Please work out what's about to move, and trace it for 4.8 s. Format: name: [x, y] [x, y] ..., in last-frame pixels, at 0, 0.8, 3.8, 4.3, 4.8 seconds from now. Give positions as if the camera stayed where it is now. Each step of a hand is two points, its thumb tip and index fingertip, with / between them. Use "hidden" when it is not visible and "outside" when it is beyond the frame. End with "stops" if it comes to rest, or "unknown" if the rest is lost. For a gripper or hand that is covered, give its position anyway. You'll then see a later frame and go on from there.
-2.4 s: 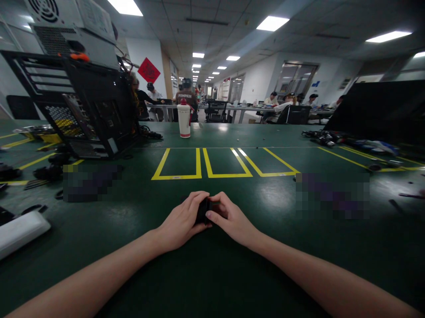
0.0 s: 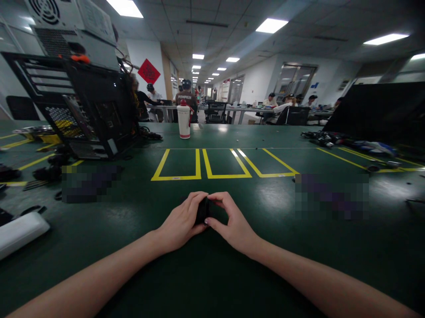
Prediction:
right hand: [210, 219]/[209, 199] [209, 217]/[206, 199] [224, 236]/[218, 225] [255, 210]/[250, 202] [231, 215]/[227, 212]

